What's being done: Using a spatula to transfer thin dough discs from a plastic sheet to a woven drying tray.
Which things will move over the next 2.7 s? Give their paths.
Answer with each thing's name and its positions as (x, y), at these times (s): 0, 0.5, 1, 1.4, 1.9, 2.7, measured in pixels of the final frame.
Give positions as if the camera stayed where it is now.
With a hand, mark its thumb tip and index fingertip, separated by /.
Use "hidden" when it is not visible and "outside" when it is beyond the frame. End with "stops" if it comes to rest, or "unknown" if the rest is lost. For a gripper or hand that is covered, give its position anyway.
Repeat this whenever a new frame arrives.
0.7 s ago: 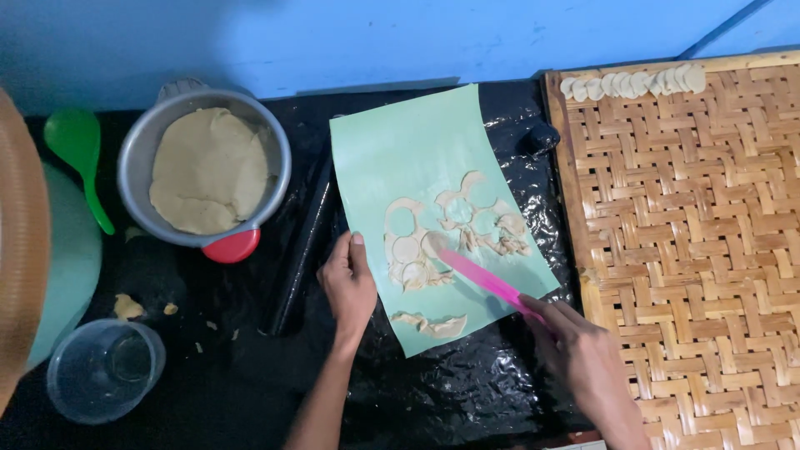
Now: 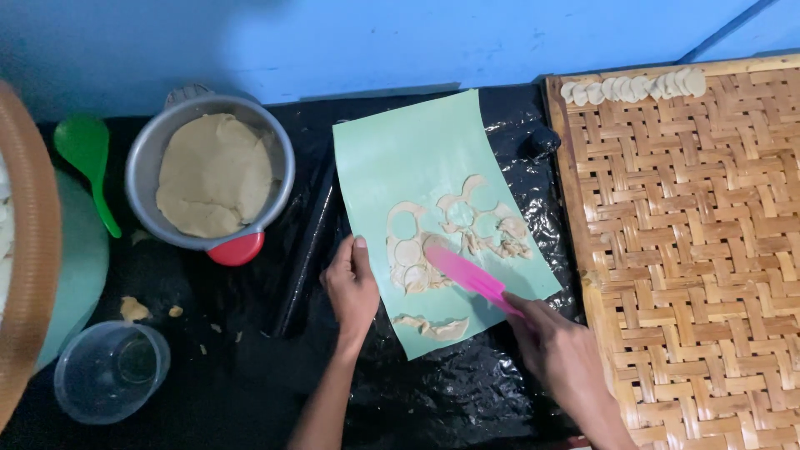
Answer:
pink spatula: (481, 281) (477, 275) (485, 262) (496, 257) (495, 264) (512, 272)
thin dough disc: (435, 247) (435, 247) (435, 247) (435, 247) (435, 247) (468, 246)
right hand: (512, 320)/(509, 292) (507, 315)/(504, 289) (519, 298)/(511, 271) (526, 295)/(525, 271) (525, 299)/(523, 279) (545, 309)/(529, 306)

